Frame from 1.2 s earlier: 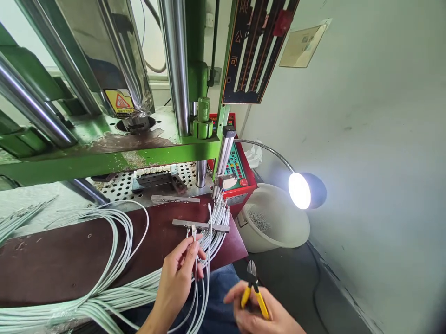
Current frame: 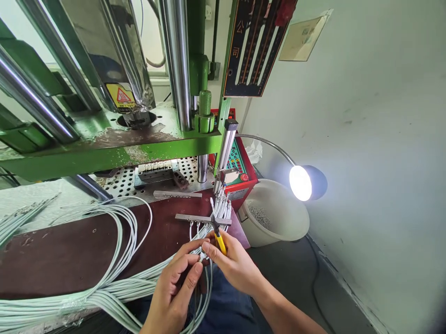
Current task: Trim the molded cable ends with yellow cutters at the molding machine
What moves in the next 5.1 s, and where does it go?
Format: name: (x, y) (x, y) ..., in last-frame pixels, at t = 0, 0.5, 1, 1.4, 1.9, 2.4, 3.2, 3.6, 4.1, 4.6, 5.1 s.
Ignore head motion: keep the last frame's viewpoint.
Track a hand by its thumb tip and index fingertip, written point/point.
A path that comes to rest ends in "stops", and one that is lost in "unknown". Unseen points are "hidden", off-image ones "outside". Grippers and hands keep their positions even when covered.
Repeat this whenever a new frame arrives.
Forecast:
yellow-handled cutters: (218, 237) (222, 261) (220, 259) (219, 264) (217, 261) (216, 259) (216, 256) stops
white cable with molded end: (202, 260) (199, 258) (198, 256) (196, 255) (195, 250) (194, 251) (194, 251) (194, 254) (195, 251) (192, 255) (195, 256)
left hand: (205, 264)/(211, 275) (197, 260)/(205, 272) (195, 263)/(205, 256) (194, 261)/(206, 260) (194, 259)/(203, 250) (191, 270)/(198, 248) (192, 267)/(202, 249) (194, 268)/(202, 255) (194, 264)/(205, 251) (197, 256)/(197, 274) (202, 260)/(198, 278)
right hand: (202, 246)/(205, 248) (219, 262)/(211, 241) (217, 258)/(210, 232) (206, 279)/(203, 266) (210, 268)/(205, 243) (215, 260)/(209, 234) (217, 254)/(211, 228) (217, 252)/(208, 228) (211, 261)/(204, 246) (220, 251)/(208, 231) (218, 252)/(210, 232)

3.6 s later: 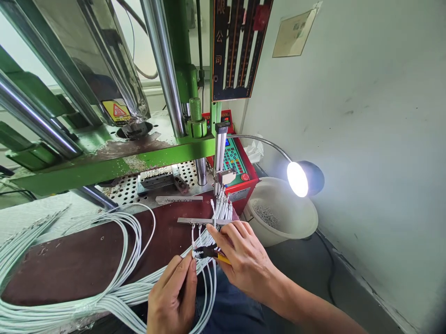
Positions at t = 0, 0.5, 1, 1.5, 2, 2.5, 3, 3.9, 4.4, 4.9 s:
yellow-handled cutters: (215, 254) (217, 257) (214, 255) (216, 254) (226, 271) (276, 249) (236, 244) (238, 253) (229, 242) (244, 227)
white cable with molded end: (193, 256) (194, 253) (191, 257) (194, 258) (199, 260) (189, 255) (220, 258) (214, 264) (206, 255) (217, 247)
left hand: (193, 269)/(201, 256) (193, 265)/(203, 252) (195, 258)/(197, 275) (200, 261)/(198, 279) (191, 270)/(201, 256) (185, 261)/(191, 248) (228, 261)/(217, 294) (219, 271)/(217, 293) unknown
right hand: (218, 253)/(207, 229) (212, 262)/(205, 247) (219, 252)/(207, 233) (218, 253)/(209, 234) (214, 295)/(230, 301) (266, 247)/(259, 252) (217, 252)/(228, 262) (218, 254)/(216, 265) (212, 244)/(211, 259) (230, 227)/(231, 233)

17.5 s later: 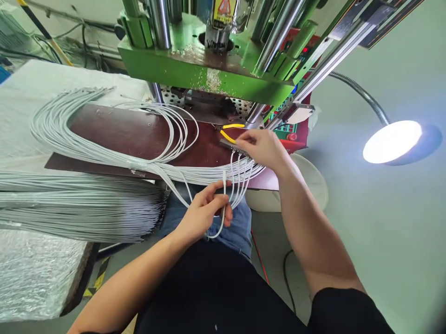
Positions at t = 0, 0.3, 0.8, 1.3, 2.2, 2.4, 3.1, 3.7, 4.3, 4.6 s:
yellow-handled cutters: (229, 132) (225, 129) (274, 216) (279, 194) (288, 159) (281, 162) (263, 184) (261, 184) (272, 185) (270, 178)
white cable with molded end: (224, 188) (220, 191) (223, 180) (260, 174) (267, 173) (258, 172) (249, 160) (247, 159) (248, 167) (249, 164)
left hand: (232, 197)/(235, 185) (224, 199)/(230, 191) (228, 177)/(234, 176) (269, 177)/(265, 182) (270, 177)/(271, 188) (263, 176)/(262, 187) (251, 167)/(254, 172) (243, 170)/(256, 170) (254, 166)/(252, 170) (257, 168)/(257, 175)
right hand: (237, 143)/(236, 145) (224, 133)/(225, 135) (279, 221)/(293, 235) unknown

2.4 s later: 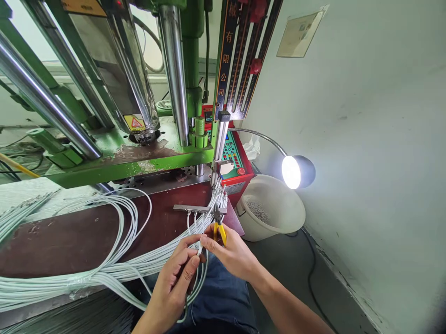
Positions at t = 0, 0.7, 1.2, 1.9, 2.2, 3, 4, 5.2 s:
yellow-handled cutters: (218, 228) (210, 258) (210, 256) (214, 261) (212, 251) (211, 247) (209, 253) (204, 248)
white cable with molded end: (199, 250) (183, 246) (184, 243) (187, 252) (187, 248) (190, 244) (188, 241) (184, 236)
left hand: (199, 259)/(206, 266) (184, 256)/(193, 254) (182, 257)/(193, 252) (188, 253)/(195, 249) (191, 253)/(199, 254) (193, 250)/(199, 262) (193, 244)/(201, 246) (186, 245)/(189, 234)
right hand: (201, 239)/(206, 240) (205, 266)/(202, 247) (209, 260)/(205, 242) (213, 265)/(205, 242) (216, 249)/(206, 227) (210, 250)/(207, 229) (201, 259)/(205, 258) (193, 259)/(198, 246)

